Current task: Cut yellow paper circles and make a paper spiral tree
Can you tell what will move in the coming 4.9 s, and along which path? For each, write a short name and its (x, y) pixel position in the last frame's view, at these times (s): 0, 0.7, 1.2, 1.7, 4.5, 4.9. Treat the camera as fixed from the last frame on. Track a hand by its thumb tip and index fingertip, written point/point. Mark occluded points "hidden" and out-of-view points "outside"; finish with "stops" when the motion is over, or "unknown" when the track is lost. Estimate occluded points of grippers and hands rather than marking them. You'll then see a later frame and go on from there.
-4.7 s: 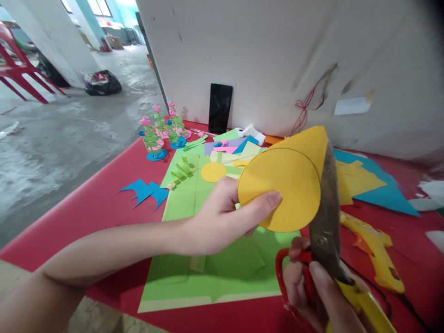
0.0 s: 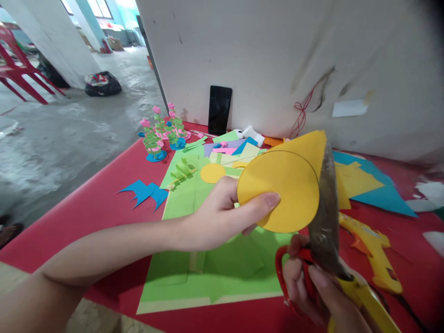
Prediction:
yellow paper with drawn circle: (280, 188) (277, 185) (276, 181) (271, 177) (273, 180) (275, 189)
scissors with red and yellow handles: hidden hidden (323, 247) (318, 250) hidden (307, 249)
left hand: (280, 196)/(255, 225) (276, 194)/(258, 218) (275, 190)/(265, 211) (268, 184)/(255, 207) (276, 190)/(273, 213) (278, 199)/(268, 222)

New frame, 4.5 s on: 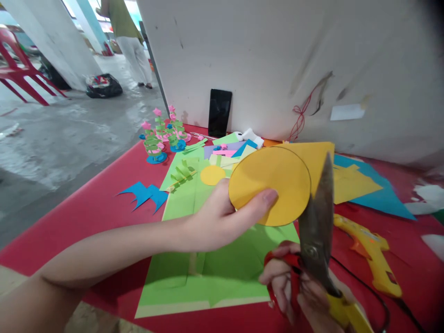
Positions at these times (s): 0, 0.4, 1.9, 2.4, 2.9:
yellow paper with drawn circle: (272, 183) (274, 192) (266, 184) (267, 182) (268, 186)
scissors with red and yellow handles: hidden (306, 252) (302, 236) (303, 237) (304, 239)
left hand: (275, 193)/(273, 216) (277, 202)/(267, 225) (272, 193)/(261, 216) (272, 193)/(259, 218) (276, 196)/(263, 221)

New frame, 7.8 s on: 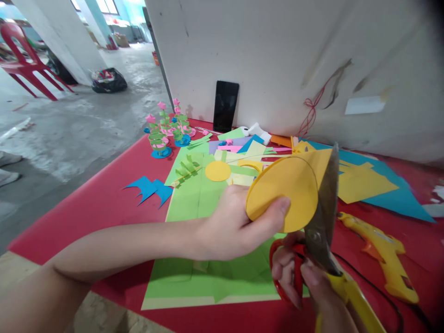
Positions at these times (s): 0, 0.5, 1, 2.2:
yellow paper with drawn circle: (284, 190) (285, 190) (280, 182) (283, 178)
left hand: (287, 203)/(273, 227) (288, 203)/(272, 227) (284, 190)/(277, 208) (286, 187)/(297, 188)
right hand: (290, 254)/(283, 261) (293, 256)/(285, 258) (288, 253)/(278, 247) (297, 256)/(287, 256)

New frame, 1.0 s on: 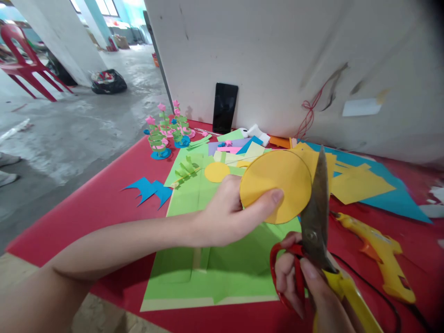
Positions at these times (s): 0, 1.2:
left hand: (281, 192)/(275, 209) (283, 188)/(294, 190)
right hand: (286, 253)/(276, 247) (295, 256)/(286, 257)

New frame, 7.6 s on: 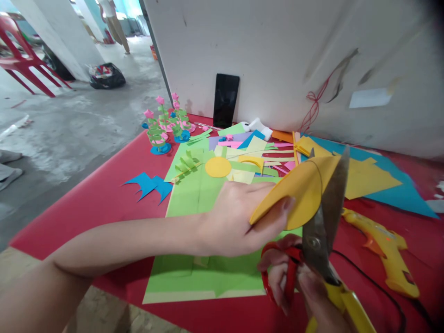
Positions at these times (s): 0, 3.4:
yellow paper with drawn circle: (294, 191) (287, 184)

